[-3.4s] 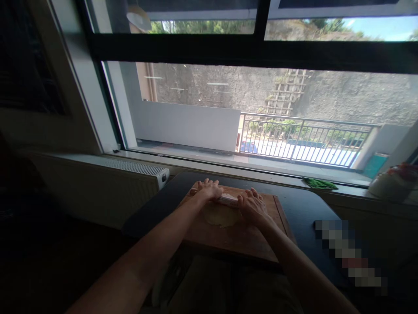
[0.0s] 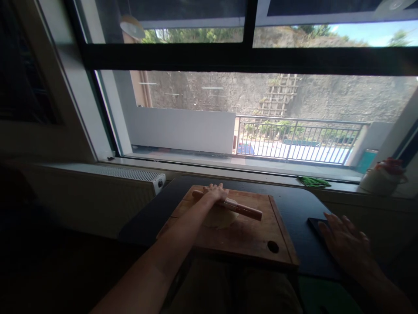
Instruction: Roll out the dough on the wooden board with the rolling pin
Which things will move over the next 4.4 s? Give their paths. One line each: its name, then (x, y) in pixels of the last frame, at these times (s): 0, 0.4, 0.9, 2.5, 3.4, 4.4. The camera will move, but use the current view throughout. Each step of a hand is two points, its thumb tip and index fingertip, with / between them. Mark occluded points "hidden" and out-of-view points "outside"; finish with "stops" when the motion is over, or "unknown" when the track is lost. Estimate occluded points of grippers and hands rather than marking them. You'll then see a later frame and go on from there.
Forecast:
wooden rolling pin: (228, 204) (226, 205) (224, 213) (226, 203) (225, 200) (224, 198)
left hand: (227, 190)/(222, 187) (228, 191)/(225, 190) (220, 203)/(218, 198) (227, 194)/(224, 191) (225, 190)/(222, 190) (222, 186)/(218, 188)
right hand: (322, 231)/(322, 218) (278, 211)/(276, 203) (243, 216)/(242, 218) (237, 203)/(237, 203) (235, 198)/(235, 199) (229, 203)/(232, 195)

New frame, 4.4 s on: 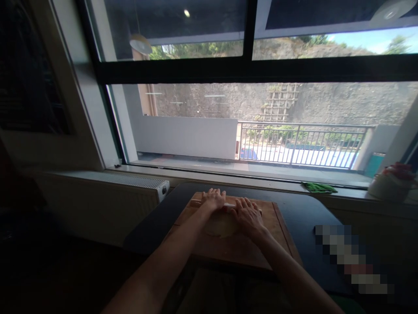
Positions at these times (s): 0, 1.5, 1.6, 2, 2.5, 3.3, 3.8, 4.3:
wooden rolling pin: (228, 206) (215, 215) (212, 214) stops
left hand: (225, 193)/(222, 195) (207, 229)/(208, 216) (205, 228)/(206, 215) (208, 226)/(208, 213) (209, 225)/(208, 215) stops
right hand: (233, 211)/(236, 202) (210, 197)/(208, 198) (205, 196)/(204, 197) (209, 204)/(210, 207) stops

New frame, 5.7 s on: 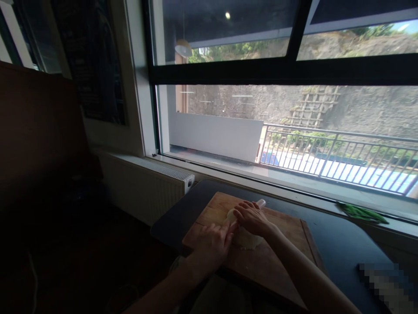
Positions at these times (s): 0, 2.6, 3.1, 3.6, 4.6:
left hand: (231, 234)/(231, 224) (201, 201)/(192, 196) (214, 196)/(208, 192) (249, 221)/(247, 211) (250, 224)/(248, 215)

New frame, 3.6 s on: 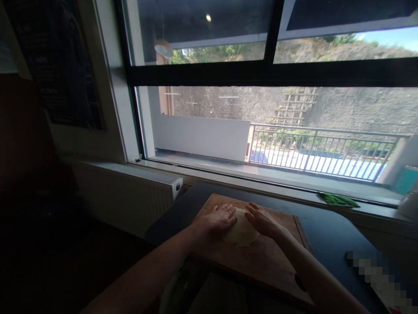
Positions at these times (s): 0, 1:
right hand: (246, 215)/(245, 211) (246, 224)/(244, 224)

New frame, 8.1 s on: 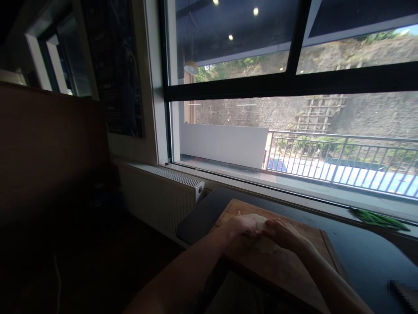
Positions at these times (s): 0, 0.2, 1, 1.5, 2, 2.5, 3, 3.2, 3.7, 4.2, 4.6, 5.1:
right hand: (263, 229)/(268, 230) (263, 230)/(267, 233) (263, 231)/(264, 228) (266, 230)/(267, 233) (266, 232)/(266, 236) (267, 234)/(266, 233) (267, 233)/(269, 232) (267, 234)/(270, 232) (267, 233)/(269, 233) (268, 234)/(270, 235) (270, 238)/(272, 238) (270, 239)/(272, 241)

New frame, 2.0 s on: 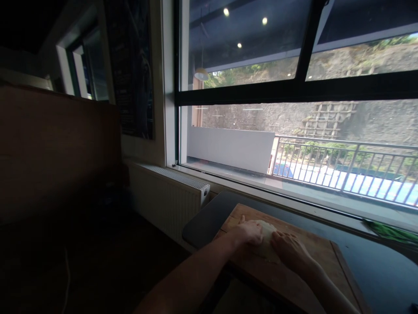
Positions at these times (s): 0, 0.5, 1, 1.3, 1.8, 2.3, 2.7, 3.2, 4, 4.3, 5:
right hand: (273, 240)/(274, 244) (274, 243)/(273, 242) (274, 242)/(276, 241) (275, 242)/(277, 241) (275, 241)/(277, 241) (275, 242)/(277, 244) (278, 247)/(279, 247) (278, 247)/(280, 250) (277, 246)/(276, 240) (279, 248)/(278, 244) (275, 241)/(278, 245)

